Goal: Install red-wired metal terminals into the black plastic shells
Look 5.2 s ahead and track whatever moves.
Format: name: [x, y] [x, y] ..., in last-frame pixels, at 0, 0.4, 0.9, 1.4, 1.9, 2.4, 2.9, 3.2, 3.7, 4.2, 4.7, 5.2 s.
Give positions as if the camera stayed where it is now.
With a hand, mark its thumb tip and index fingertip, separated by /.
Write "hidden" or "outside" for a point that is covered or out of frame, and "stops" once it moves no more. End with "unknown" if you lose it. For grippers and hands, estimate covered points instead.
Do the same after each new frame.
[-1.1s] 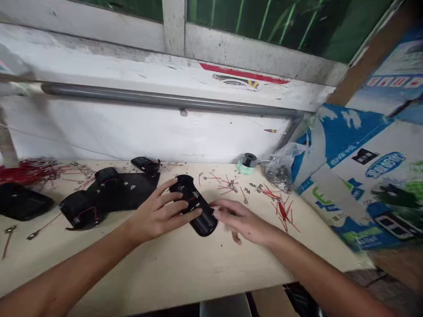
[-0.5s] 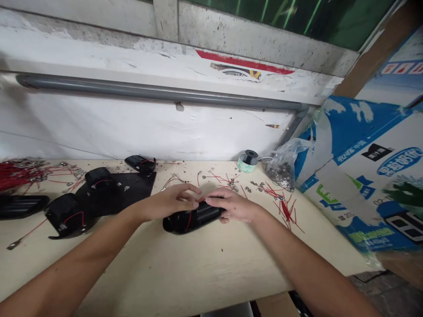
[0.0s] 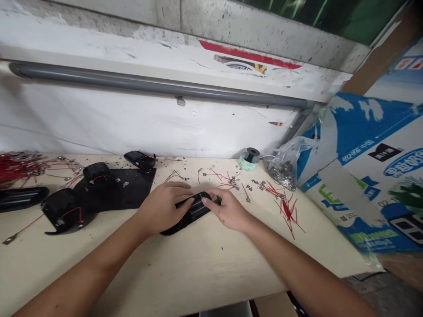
black plastic shell: [188, 214] [187, 218] [185, 225] [180, 228] [181, 230] [181, 229] [182, 230] [181, 232] [183, 233] [182, 226] [191, 215] [193, 214]
small green tool: hidden hidden [207, 196] [206, 200] [206, 198] [207, 195] [202, 199] [202, 201] [206, 202] [214, 191] [218, 195] [220, 193]
left hand: [195, 198]/[198, 194] [191, 200]/[192, 206] [197, 202]/[197, 210] [197, 208]/[194, 214] [198, 208]/[194, 219] [197, 208]/[192, 218] [197, 208]/[194, 218] [196, 210]/[193, 219] [198, 211]/[198, 220] [194, 204]/[189, 211] [192, 194]/[186, 201] [190, 193]/[202, 189]
right hand: [202, 198]/[200, 198] [203, 199]/[199, 193] [200, 198]/[201, 197] [196, 202]/[197, 201] [195, 200]/[196, 203] [201, 195]/[203, 199] [195, 202]/[202, 212] [195, 204]/[200, 214] [198, 203]/[205, 215] [211, 196]/[210, 194] [203, 200]/[209, 200] [206, 197]/[210, 194]

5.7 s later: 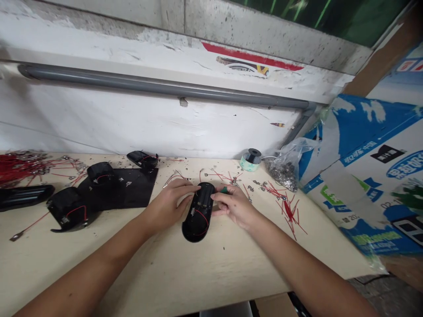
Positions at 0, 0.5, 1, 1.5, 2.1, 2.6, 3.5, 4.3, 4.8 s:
left hand: [193, 194]/[203, 190] [187, 194]/[194, 194] [192, 195]/[194, 197] [195, 197]/[202, 198] [195, 200]/[200, 206] [197, 201]/[200, 206] [194, 203]/[201, 210] [192, 203]/[200, 213] [191, 208]/[199, 219]

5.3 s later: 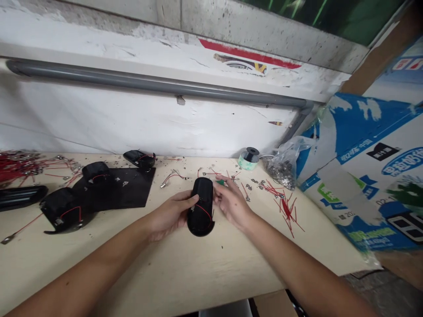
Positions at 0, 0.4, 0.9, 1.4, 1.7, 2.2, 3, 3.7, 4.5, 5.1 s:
black plastic shell: [201, 206] [199, 200] [201, 204] [195, 199] [193, 200] [194, 199] [194, 202] [196, 202] stops
small green tool: [220, 183] [206, 195] [204, 205] [212, 195] [214, 193] [217, 191] hidden hidden [223, 202] [222, 204]
red wire with metal terminal: hidden hidden hidden hidden hidden hidden [226, 179] [226, 180] [205, 186] [202, 189]
left hand: [202, 195]/[208, 194] [199, 193]/[203, 190] [201, 193]/[204, 191] [196, 192]/[201, 188] [195, 193]/[199, 193] [197, 194]/[199, 191] [190, 192]/[185, 180] [194, 198]/[194, 183] [180, 203]/[195, 211] [192, 192]/[198, 187]
right hand: [215, 182]/[217, 179] [204, 192]/[203, 193] [200, 198]/[202, 197] [209, 187]/[210, 186] [211, 186]/[212, 185] [215, 184]/[215, 182] [230, 184]/[227, 179] [234, 178]/[232, 180] [212, 194]/[203, 182] [211, 197]/[202, 185]

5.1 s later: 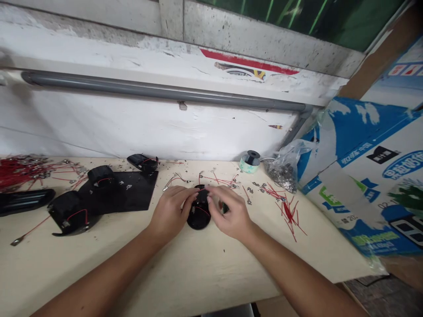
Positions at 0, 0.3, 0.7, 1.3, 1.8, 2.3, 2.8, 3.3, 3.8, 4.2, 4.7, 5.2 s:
small green tool: [223, 207] [221, 199] [218, 189] [214, 193] [214, 192] [211, 194] [212, 195] [214, 197] [213, 192] [212, 196] [214, 194] [218, 204]
red wire with metal terminal: [204, 192] [205, 195] [207, 198] [206, 202] [205, 199] [204, 199] [204, 200] [205, 202] [204, 197] [203, 200] [204, 198] [201, 201]
left hand: [195, 195]/[200, 190] [197, 198]/[201, 197] [198, 199]/[201, 203] [203, 203]/[207, 205] [202, 200]/[204, 205] [201, 200]/[203, 205] [200, 200]/[203, 206] [203, 202]/[205, 207] [204, 197]/[201, 197] [202, 196]/[201, 202] [202, 197]/[201, 202] [200, 199]/[201, 205]

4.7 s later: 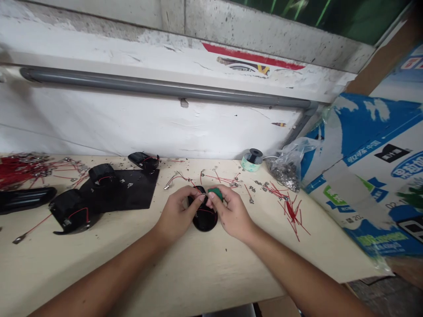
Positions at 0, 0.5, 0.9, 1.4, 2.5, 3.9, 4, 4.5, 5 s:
small green tool: [215, 193] [219, 203] [219, 203] [219, 203] [219, 205] [220, 205] [220, 205] [220, 204] [223, 198]
left hand: [204, 196]/[202, 201] [201, 197]/[203, 204] [200, 201]/[204, 204] [201, 201]/[204, 208] [202, 202]/[204, 203] [199, 201]/[201, 208] [199, 201]/[200, 208] [200, 203]/[203, 208] [201, 191]/[204, 189]
right hand: [212, 192]/[209, 194] [208, 201]/[218, 214] [208, 200]/[212, 212] [207, 200]/[214, 213] [208, 201]/[214, 213] [207, 200]/[213, 213] [208, 200]/[213, 213] [208, 200]/[214, 213] [211, 190]/[209, 197]

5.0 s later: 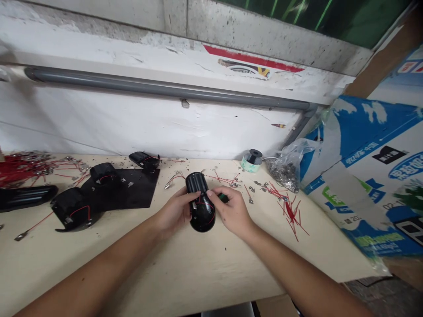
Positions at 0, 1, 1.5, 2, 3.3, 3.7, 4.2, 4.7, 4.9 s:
black plastic shell: [200, 202] [194, 200] [197, 202] [198, 204] [199, 203] [191, 194] [196, 195] [184, 186] [183, 186]
small green tool: [223, 197] [220, 185] [216, 187] [210, 200] [222, 200] [221, 194] [224, 199] [222, 201] [217, 209]
red wire with metal terminal: [202, 195] [195, 191] hidden hidden hidden hidden [203, 195] [194, 209] [187, 217]
left hand: [201, 191]/[204, 188] [197, 193]/[198, 188] [200, 195]/[200, 187] [204, 194]/[201, 188] [204, 193]/[200, 185] [194, 185]/[190, 179] [193, 184]/[191, 180] [183, 178]/[177, 179] [185, 177]/[176, 180]
right hand: [211, 190]/[209, 197] [216, 194]/[205, 193] [215, 188]/[215, 178] [205, 194]/[216, 207] [216, 191]/[222, 198] [217, 202]/[215, 188] [209, 196]/[210, 203] [205, 200]/[205, 204] [198, 214]/[196, 218]

